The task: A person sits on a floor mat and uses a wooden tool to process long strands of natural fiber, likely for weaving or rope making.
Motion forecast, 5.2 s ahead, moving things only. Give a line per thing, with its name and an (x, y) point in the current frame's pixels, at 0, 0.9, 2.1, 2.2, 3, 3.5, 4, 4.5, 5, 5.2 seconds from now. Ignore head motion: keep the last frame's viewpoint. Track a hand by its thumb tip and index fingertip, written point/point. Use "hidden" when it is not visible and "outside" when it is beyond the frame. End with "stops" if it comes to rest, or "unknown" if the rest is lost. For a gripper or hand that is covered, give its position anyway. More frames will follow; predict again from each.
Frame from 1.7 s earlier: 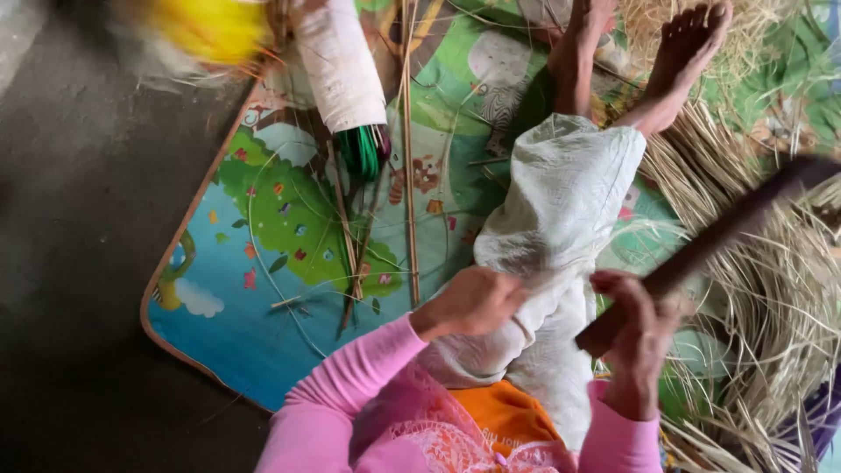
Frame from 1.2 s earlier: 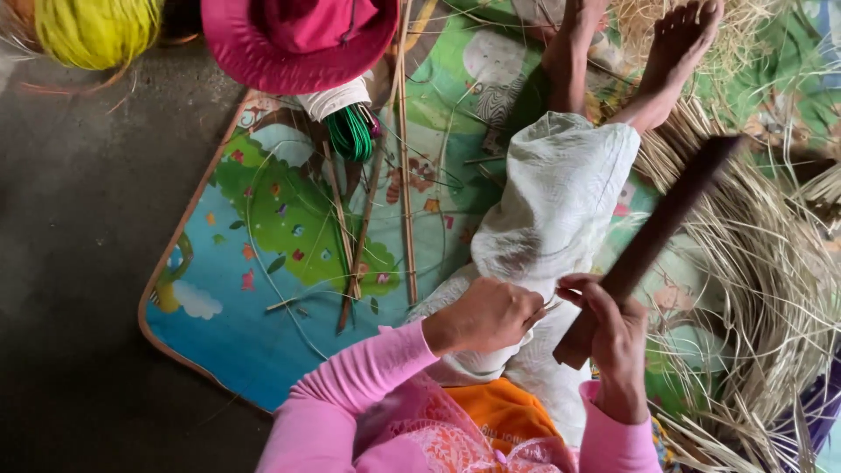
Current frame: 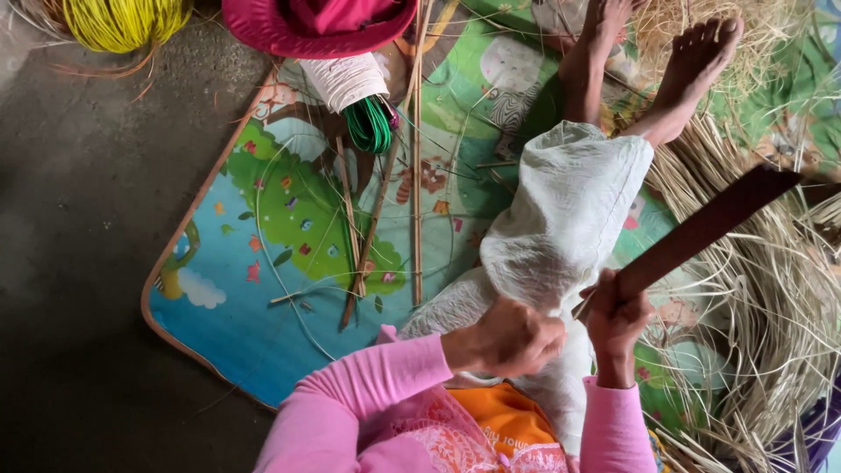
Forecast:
long dark wooden scraping tool: (686, 242) (709, 253) (582, 231) (583, 232) (582, 231) (581, 228) (582, 229) (581, 230) (592, 234) (660, 236)
magenta bucket hat: (321, 16) (321, 16) (317, 10) (318, 9) (325, 9) (330, 12) (339, 29) (342, 29) stops
small bunch of pale fiber strands: (576, 310) (509, 270) (499, 295) (499, 295) (502, 295) (502, 294) (502, 295) (504, 295) (512, 292) (563, 284)
left hand: (557, 340)/(539, 346) (413, 258)/(392, 221) (318, 33)/outside (317, 31)/outside (312, 24)/(308, 25) (306, 15)/(309, 24) (305, 14)/(304, 21) (308, 16)/outside (480, 114)/(470, 131) (560, 267)/(551, 262)
right hand: (608, 272)/(596, 291) (634, 289)/(635, 283) (539, 277)/(536, 287) (539, 277)/(536, 287) (537, 277)/(533, 283) (538, 274)/(533, 282) (538, 276)/(534, 281) (538, 276)/(534, 282) (545, 278)/(540, 277) (594, 268)/(580, 281)

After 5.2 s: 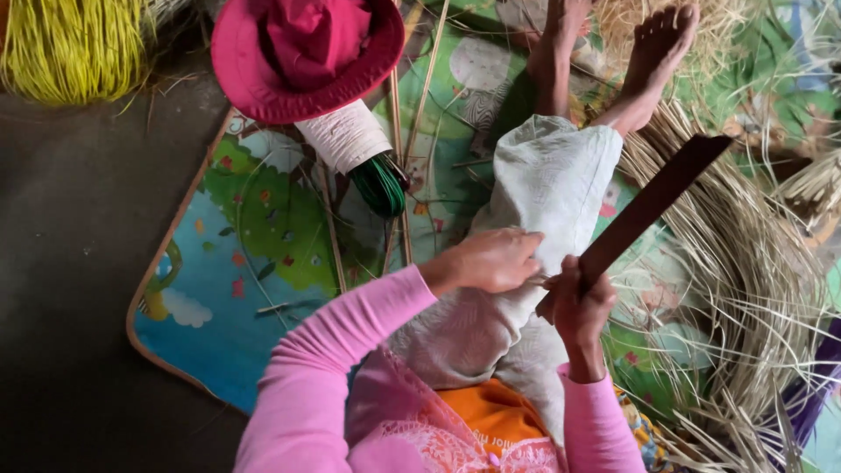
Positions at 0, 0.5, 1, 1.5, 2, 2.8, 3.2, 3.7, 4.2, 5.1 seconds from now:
long dark wooden scraping tool: (631, 223) (602, 211) (657, 226) (698, 242) (620, 223) (688, 248) (734, 249) (604, 278) (569, 257) (729, 243)
small bunch of pale fiber strands: (541, 279) (536, 289) (553, 306) (491, 279) (544, 290) (538, 334) (500, 329) (538, 317) (518, 318) (513, 244)
left hand: (537, 263)/(529, 257) (521, 288)/(520, 284) (511, 339)/(490, 345) (404, 253)/(379, 266) (547, 304)/(538, 301) (528, 348)/(502, 360) (485, 342)/(467, 350) (540, 320)/(516, 337) (516, 331)/(514, 337) (479, 270)/(467, 203)
right hand: (571, 260)/(559, 274) (549, 253)/(556, 274) (602, 256)/(603, 273) (644, 275)/(641, 282) (568, 269)/(577, 290) (633, 272)/(633, 290) (688, 286)/(681, 295) (575, 313)/(559, 330) (531, 299)/(540, 329) (648, 284)/(644, 296)

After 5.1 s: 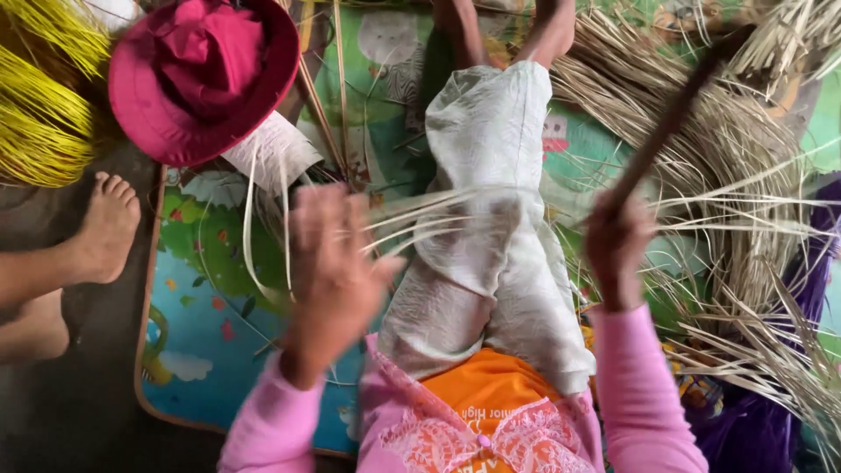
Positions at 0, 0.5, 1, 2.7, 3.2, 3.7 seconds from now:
long dark wooden scraping tool: (668, 129) (537, 174) (564, 170) (774, 117) (796, 211) (650, 180)
small bunch of pale fiber strands: (447, 210) (498, 250) (509, 258) (519, 297) (268, 259) outside
left hand: (407, 254)/(362, 197) (514, 267)/(510, 241) (508, 261)/(504, 264) (381, 371)/(372, 388) (73, 345)/(88, 360) outside
right hand: (603, 197)/(603, 210) (510, 232)/(523, 262) (522, 226)/(530, 258) (729, 164)/(718, 175) (818, 180)/(787, 200) (611, 221)/(609, 232)

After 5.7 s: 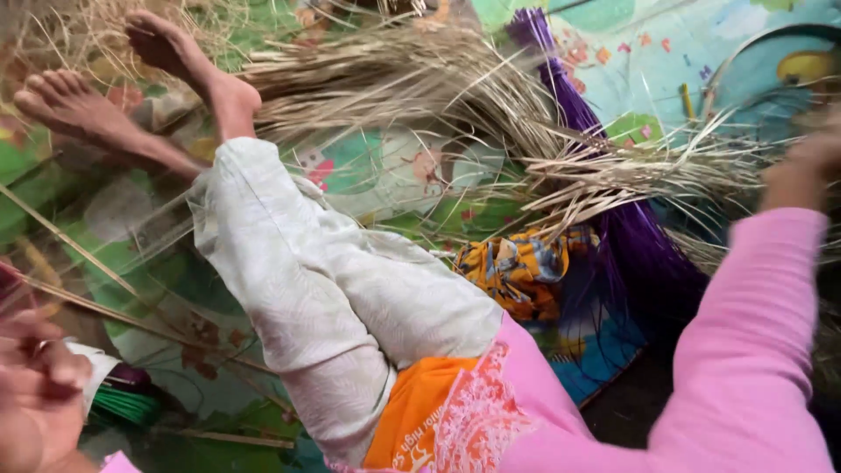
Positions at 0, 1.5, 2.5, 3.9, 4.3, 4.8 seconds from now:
long dark wooden scraping tool: hidden (341, 131) (363, 123) (466, 145) (410, 203) (403, 184)
small bunch of pale fiber strands: hidden hidden hidden (377, 204) (365, 235) (360, 244)
left hand: (37, 376)/(50, 331) (339, 262)/(325, 260) (341, 262)/(326, 256) (354, 253)/(363, 259) (353, 254)/(360, 257) (345, 271)/(345, 294)
right hand: (765, 144)/(780, 124) (362, 170)/(360, 169) (337, 166)/(336, 151) (404, 179)/(415, 172) (372, 230)/(376, 231) (372, 210)/(371, 224)

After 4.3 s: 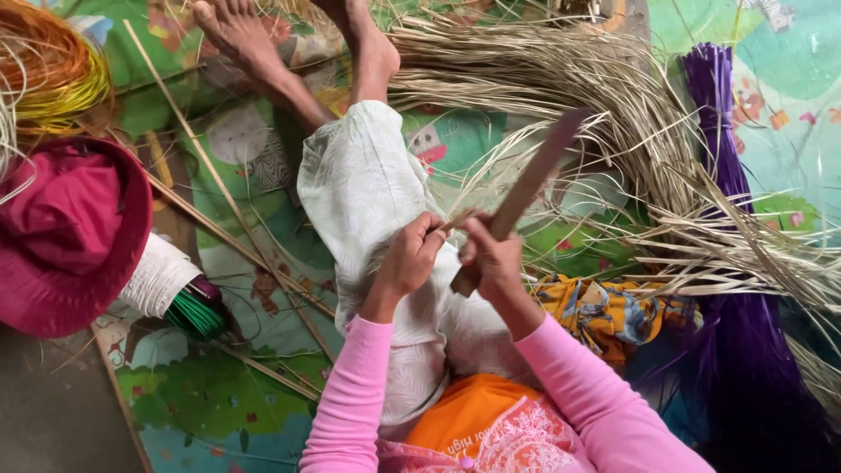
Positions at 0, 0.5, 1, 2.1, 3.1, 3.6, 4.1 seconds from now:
long dark wooden scraping tool: (520, 200) (521, 178) (563, 176) (501, 202) (593, 138) (743, 93) (545, 91)
small bunch of pale fiber strands: (463, 217) (458, 226) (394, 221) (398, 257) (328, 237) (242, 324) (167, 323)
left hand: (445, 232)/(449, 236) (437, 248)/(430, 271) (160, 296)/(203, 220) (365, 248)/(349, 214) (86, 335)/(88, 357) unknown
right hand: (472, 215)/(474, 216) (479, 195)/(472, 208) (515, 183)/(511, 183) (449, 215)/(447, 220) (538, 155)/(531, 158) (715, 67)/(707, 70) (509, 199)/(501, 195)

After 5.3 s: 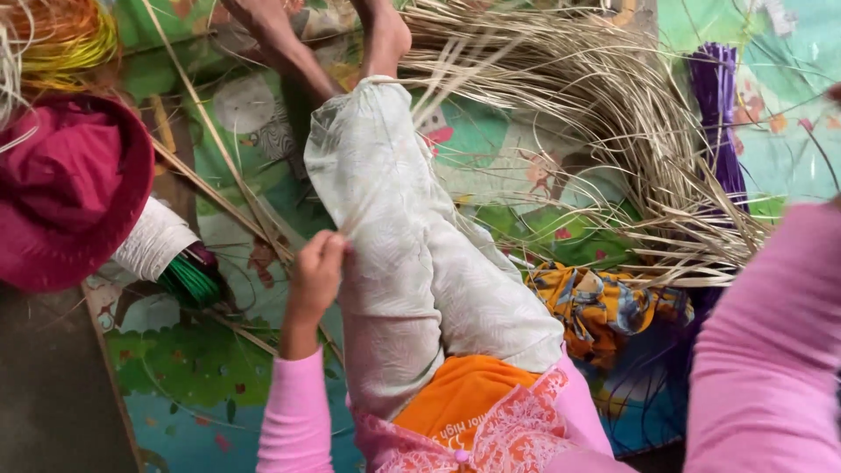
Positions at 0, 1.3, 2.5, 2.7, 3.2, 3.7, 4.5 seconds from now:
long dark wooden scraping tool: hidden (488, 133) (457, 93) (527, 67) (375, 193) (436, 119) (394, 310)
small bunch of pale fiber strands: (388, 164) (421, 223) (433, 238) (448, 222) (408, 262) (418, 255) (463, 216)
left hand: (338, 237)/(348, 249) (404, 239)/(416, 251) (428, 268)/(420, 294) (413, 291)/(405, 321) (412, 276)/(408, 301) (410, 303)/(402, 331) (393, 281)/(390, 290)

